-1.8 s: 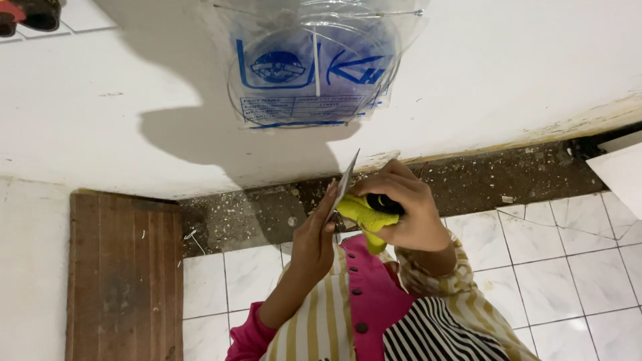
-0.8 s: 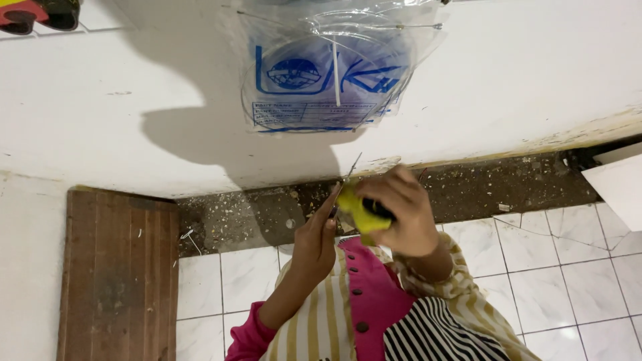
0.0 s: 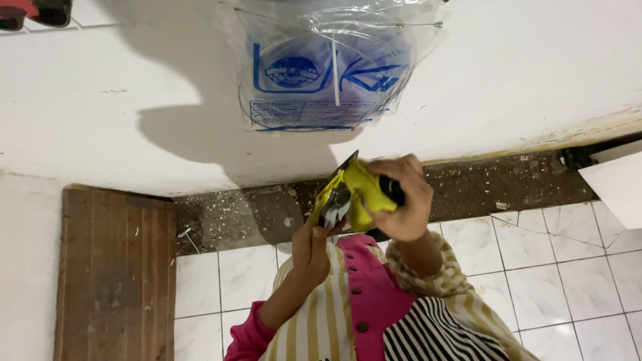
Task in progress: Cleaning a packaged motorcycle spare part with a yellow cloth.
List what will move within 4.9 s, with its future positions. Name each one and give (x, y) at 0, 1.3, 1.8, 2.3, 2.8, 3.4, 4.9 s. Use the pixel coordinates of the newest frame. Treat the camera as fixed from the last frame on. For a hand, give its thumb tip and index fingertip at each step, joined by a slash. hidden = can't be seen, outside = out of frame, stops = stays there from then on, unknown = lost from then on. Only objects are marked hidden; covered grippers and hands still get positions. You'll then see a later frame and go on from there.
yellow and black brake pad package: (334, 198) (330, 188) (339, 190) (332, 186) (336, 189) (339, 195) (319, 187)
yellow cloth bunched with a black object: (372, 193) (362, 231) (356, 242) (352, 229) (344, 241) (359, 211) (354, 221)
left hand: (321, 224)/(332, 206) (312, 226)/(325, 200) (314, 221)/(330, 199) (316, 221)/(336, 199) (301, 229)/(321, 192) (303, 236)/(332, 198) (301, 218)/(316, 199)
right hand: (357, 190)/(366, 170) (346, 227)/(353, 226) (356, 267)/(344, 224) (346, 223)/(351, 202) (337, 244)/(336, 225) (349, 226)/(348, 196) (340, 222)/(341, 209)

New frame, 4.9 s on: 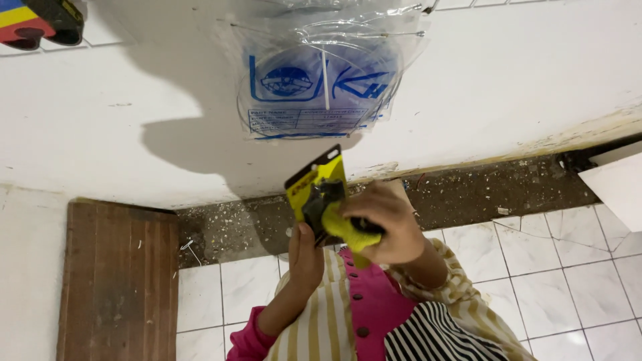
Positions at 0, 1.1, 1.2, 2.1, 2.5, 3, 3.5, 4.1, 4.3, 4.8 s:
yellow and black brake pad package: (318, 196) (314, 196) (329, 205) (324, 204) (307, 196) (312, 200) (324, 203) (320, 200) (315, 195) (328, 203)
yellow cloth bunched with a black object: (352, 229) (360, 224) (373, 206) (373, 215) (364, 223) (373, 220) (379, 207) (371, 212) (361, 229) (369, 216)
left hand: (301, 227)/(315, 208) (299, 231)/(312, 221) (302, 231)/(317, 225) (293, 224)/(310, 221) (283, 218)/(301, 212) (283, 220)/(301, 212) (293, 224)/(306, 215) (296, 226)/(313, 214) (302, 220)/(316, 218) (308, 228)/(318, 216)
right hand: (338, 230)/(339, 217) (348, 223)/(349, 208) (363, 208)/(368, 189) (363, 214)/(368, 197) (353, 223)/(355, 209) (365, 216)/(364, 199) (370, 199)/(377, 181) (359, 210)/(366, 193) (348, 228)/(350, 215) (356, 220)/(362, 194)

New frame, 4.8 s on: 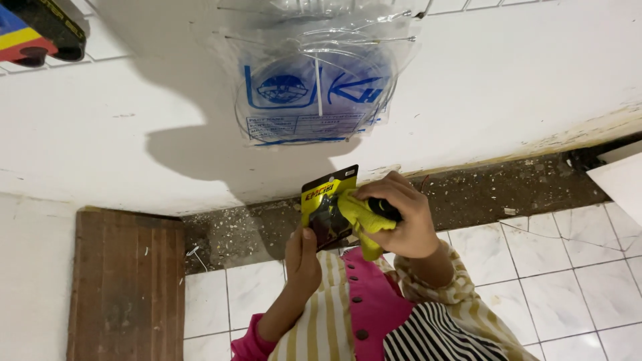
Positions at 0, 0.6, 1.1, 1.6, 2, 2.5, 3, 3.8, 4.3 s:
yellow and black brake pad package: (328, 208) (335, 208) (337, 199) (335, 218) (333, 216) (325, 210) (318, 210) (296, 199) (303, 204)
yellow cloth bunched with a black object: (367, 219) (363, 212) (355, 232) (360, 216) (359, 215) (358, 219) (383, 209) (358, 224) (365, 221)
left hand: (308, 233)/(318, 220) (321, 235)/(325, 222) (322, 235)/(326, 213) (325, 241)/(332, 227) (324, 238)/(331, 229) (312, 240)/(325, 228) (299, 235)/(303, 218) (293, 233)/(291, 210) (297, 237)/(293, 215)
right hand: (354, 223)/(358, 198) (349, 214)/(358, 192) (338, 235)/(344, 217) (343, 211)/(357, 193) (343, 212)/(357, 192) (342, 221)/(355, 198) (376, 202)/(391, 191) (345, 220)/(352, 204) (353, 223)/(360, 202)

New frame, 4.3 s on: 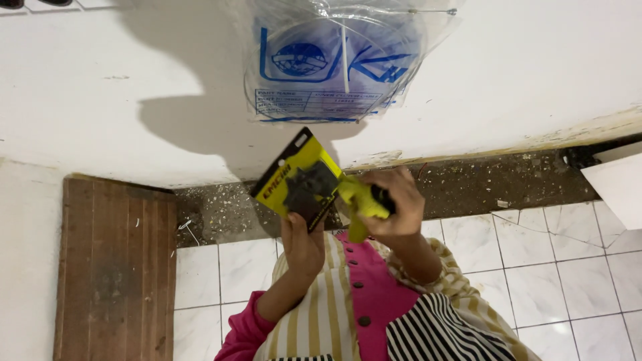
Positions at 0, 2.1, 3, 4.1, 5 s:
yellow and black brake pad package: (300, 182) (297, 179) (295, 182) (310, 187) (318, 182)
yellow cloth bunched with a black object: (364, 203) (346, 221) (341, 245) (372, 201) (332, 236)
left hand: (292, 215)/(289, 192) (323, 228)/(315, 225) (313, 220)/(311, 195) (298, 214)/(301, 188) (299, 217)/(310, 198)
right hand: (352, 203)/(361, 183) (335, 225)/(337, 205) (336, 243)/(333, 221) (365, 209)/(376, 187) (328, 242)/(331, 216)

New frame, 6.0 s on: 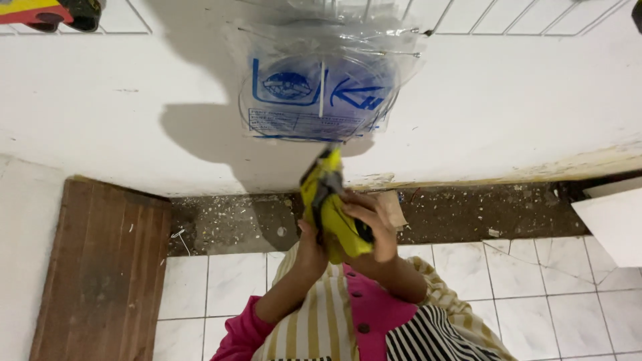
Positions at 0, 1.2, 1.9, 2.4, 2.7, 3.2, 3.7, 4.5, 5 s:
yellow and black brake pad package: (322, 188) (350, 200) (346, 196) (348, 195) (350, 192) (351, 186) (351, 206) (336, 190) (349, 166)
yellow cloth bunched with a black object: (344, 230) (385, 214) (369, 220) (370, 233) (367, 240) (370, 223) (382, 211) (383, 202) (382, 205)
left hand: (293, 209)/(325, 198) (319, 221)/(336, 208) (305, 225)/(333, 213) (320, 216)/(336, 201) (320, 218)/(334, 184) (315, 237)/(341, 184) (321, 213)/(342, 208) (323, 220)/(339, 208) unknown
right hand: (329, 232)/(340, 207) (370, 230)/(373, 205) (368, 240)/(358, 211) (359, 239)/(356, 220) (359, 240)/(354, 224) (361, 226)/(361, 206) (368, 225)/(369, 201) (364, 213)/(376, 182) (379, 227)/(377, 186)

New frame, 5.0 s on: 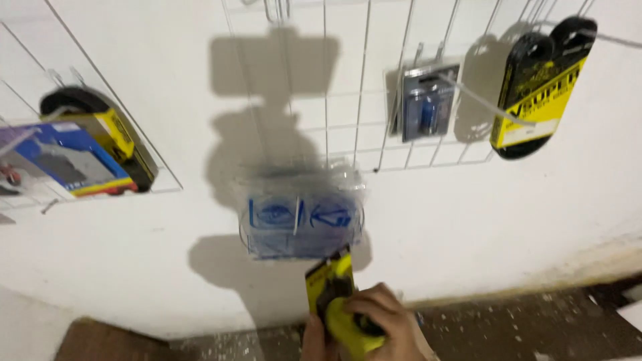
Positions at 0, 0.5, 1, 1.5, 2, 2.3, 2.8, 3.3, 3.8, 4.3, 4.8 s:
yellow and black brake pad package: (339, 284) (345, 258) (330, 270) (324, 264) (318, 263) (324, 270) (321, 272) (327, 267) (329, 274) (331, 265) (341, 263)
yellow cloth bunched with a black object: (353, 326) (359, 299) (381, 291) (354, 327) (366, 307) (356, 303) (359, 291) (352, 308) (366, 281) (360, 299) (362, 302)
right hand: (349, 348)/(350, 307) (343, 297)/(355, 276) (361, 294)/(374, 270) (338, 325)/(346, 308) (347, 297)/(357, 286) (340, 301)/(351, 285) (341, 288)/(352, 274) (338, 303)/(346, 286) (348, 282)/(359, 264) (347, 295)/(351, 280) (348, 299)/(355, 279)

